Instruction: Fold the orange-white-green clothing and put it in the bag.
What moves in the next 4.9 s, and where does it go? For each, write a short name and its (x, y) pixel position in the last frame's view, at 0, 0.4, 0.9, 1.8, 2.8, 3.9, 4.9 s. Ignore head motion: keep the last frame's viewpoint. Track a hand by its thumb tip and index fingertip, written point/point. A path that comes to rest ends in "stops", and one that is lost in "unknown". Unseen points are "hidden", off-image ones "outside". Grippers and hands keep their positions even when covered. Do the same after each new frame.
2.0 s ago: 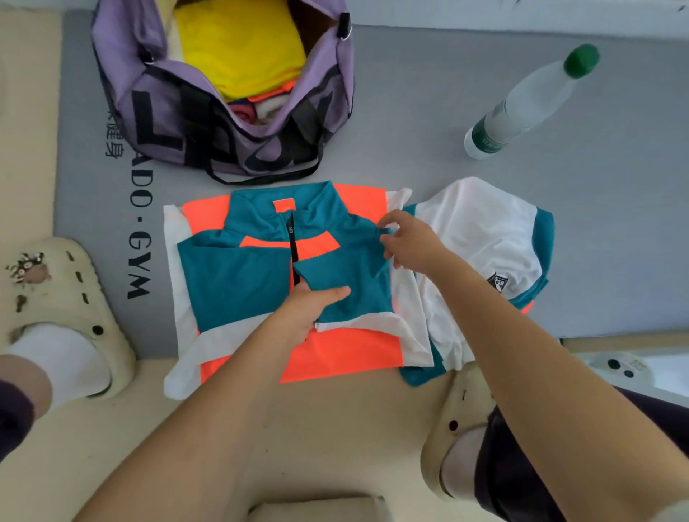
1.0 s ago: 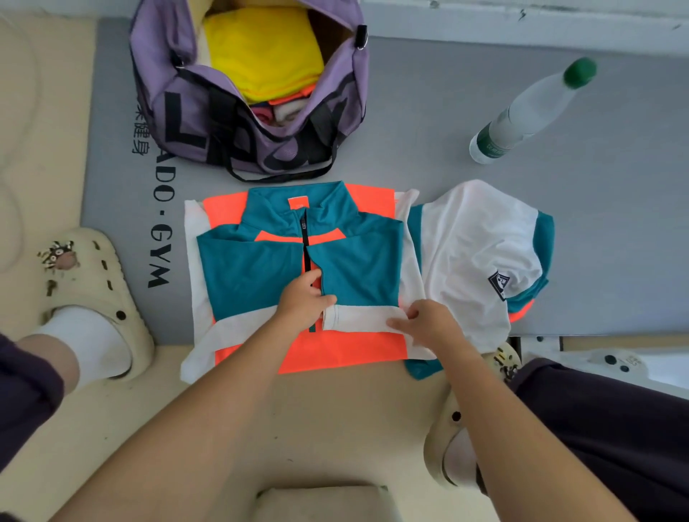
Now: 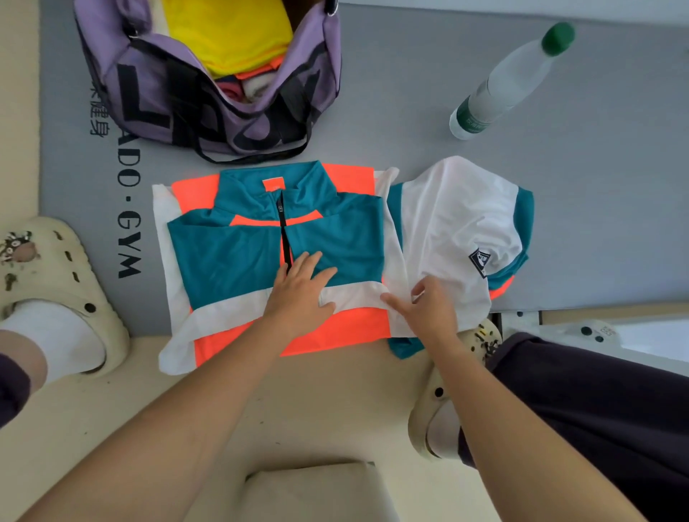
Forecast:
orange shirt with white sides and teal collar: (283, 264) (280, 268) (277, 264) (215, 277) (270, 274) (282, 232) (267, 256)
left hand: (334, 300)/(334, 263) (395, 272)/(380, 280) (368, 275)/(365, 281) (177, 295)/(173, 299) (264, 205)/(265, 192) (254, 249)/(231, 259) (277, 234)/(252, 195)
right hand: (384, 293)/(416, 298) (374, 310)/(387, 322) (379, 236)/(391, 251) (162, 252)/(184, 251) (304, 243)/(298, 235) (321, 242)/(339, 237) (335, 313)/(361, 320)

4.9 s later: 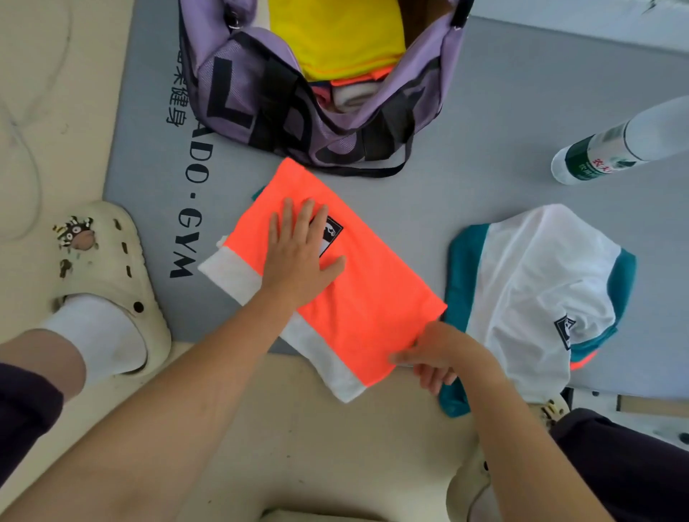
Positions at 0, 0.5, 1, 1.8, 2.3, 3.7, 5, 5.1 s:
orange shirt with white sides and teal collar: (326, 280) (324, 288) (365, 309) (359, 292) (365, 283) (360, 252) (366, 269) (369, 240)
left hand: (340, 258)/(320, 211) (323, 278)/(285, 239) (337, 263)/(304, 224) (320, 287)/(321, 286) (318, 282)/(324, 250) (307, 232)/(299, 220) (340, 250)/(330, 252) (330, 215)/(326, 211)
right hand: (389, 356)/(418, 371) (359, 252)/(374, 262) (411, 247)/(432, 257) (409, 301)/(416, 304) (423, 294)/(420, 263) (418, 215)/(440, 208) (405, 253)/(411, 254) (426, 219)/(427, 217)

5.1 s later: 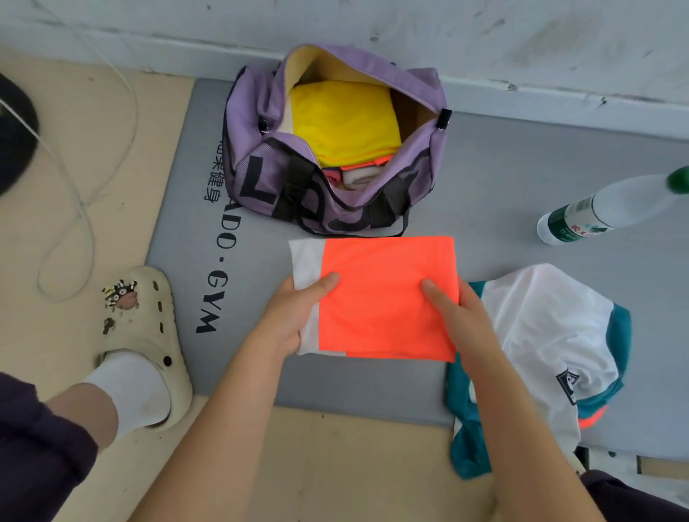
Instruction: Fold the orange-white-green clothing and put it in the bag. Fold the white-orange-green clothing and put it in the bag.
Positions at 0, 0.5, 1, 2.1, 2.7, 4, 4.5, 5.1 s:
orange shirt with white sides and teal collar: (375, 298) (364, 151) (335, 114) stops
purple duffel bag: (334, 145) (334, 145) (334, 145) outside hidden hidden hidden hidden
left hand: (340, 277)/(336, 273) (356, 136)/(338, 130) (303, 98)/(266, 58) (293, 76)/(250, 27) (478, 311)/(464, 306) unknown
right hand: (424, 280)/(425, 277) (383, 127)/(386, 124) (362, 99)/(370, 112) (400, 81)/(433, 37) (538, 321)/(589, 332) unknown

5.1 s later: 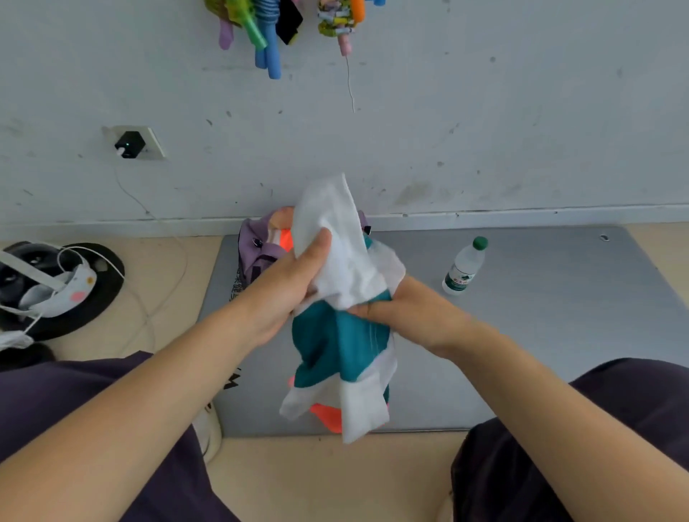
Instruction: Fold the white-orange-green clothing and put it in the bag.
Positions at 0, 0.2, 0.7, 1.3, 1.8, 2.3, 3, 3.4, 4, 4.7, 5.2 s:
white shirt with teal sides and orange sleeves: (342, 312) (362, 330) (314, 315) (371, 341) (335, 363) (316, 308) (362, 344) (346, 354) (359, 345) (331, 357) (346, 351)
left hand: (328, 229)/(348, 219) (377, 316)/(378, 331) (314, 221)/(339, 233) (329, 254)/(322, 279) (356, 284)/(357, 298) (321, 268)/(315, 229) (376, 343)/(374, 275) (340, 282)/(354, 287) (335, 321)/(327, 323) (354, 311)/(349, 279) (349, 286)/(350, 297)
right hand: (343, 302)/(337, 285) (406, 233)/(387, 233) (335, 329)/(340, 326) (377, 282)/(377, 290) (377, 268)/(395, 284) (337, 312)/(337, 321) (380, 262)/(359, 273) (360, 303)/(351, 286) (399, 258)/(399, 274) (374, 267)/(363, 282) (381, 259)/(370, 268)

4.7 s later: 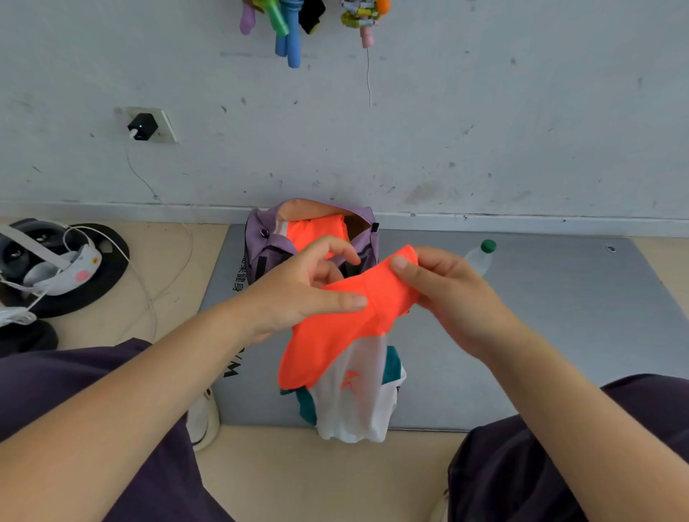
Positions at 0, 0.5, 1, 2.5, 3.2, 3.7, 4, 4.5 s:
white shirt with teal sides and orange sleeves: (350, 344) (364, 340) (357, 326) (353, 328) (364, 330) (393, 333) (389, 333) (378, 327)
left hand: (368, 303)/(363, 272) (362, 278)/(362, 289) (355, 264)/(381, 275) (337, 269)/(337, 245) (303, 238)/(303, 239) (347, 294)/(349, 272) (355, 276)/(350, 262) (324, 261)/(322, 258)
right hand: (390, 259)/(378, 274) (397, 253)/(386, 260) (369, 323)/(366, 269) (409, 259)/(391, 260) (419, 254)/(407, 260) (413, 247)/(404, 251) (417, 246)/(400, 248) (421, 256)/(420, 253)

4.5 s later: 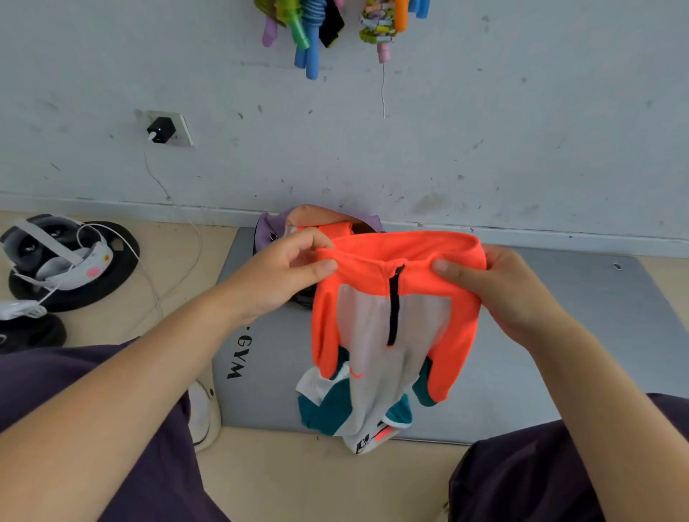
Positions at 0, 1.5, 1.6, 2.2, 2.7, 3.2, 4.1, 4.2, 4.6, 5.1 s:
white shirt with teal sides and orange sleeves: (388, 334) (383, 333) (371, 338) (373, 350) (380, 321) (372, 230) (353, 419) (351, 430) (352, 396) (353, 407)
left hand: (337, 266)/(335, 264) (349, 281)/(322, 282) (340, 260)/(309, 268) (333, 303)/(281, 288) (308, 231)/(261, 231) (250, 51)/(198, 78) (305, 331)/(287, 333) (307, 343)/(290, 345) (303, 310)/(296, 290) (290, 381)/(280, 388)
right hand: (432, 266)/(430, 262) (444, 253)/(438, 264) (434, 273)/(440, 287) (439, 340)/(456, 339) (498, 263)/(501, 265) (582, 34)/(548, 59) (408, 327)/(417, 329) (405, 344)/(412, 345) (404, 308)/(409, 302) (412, 386)/(423, 393)

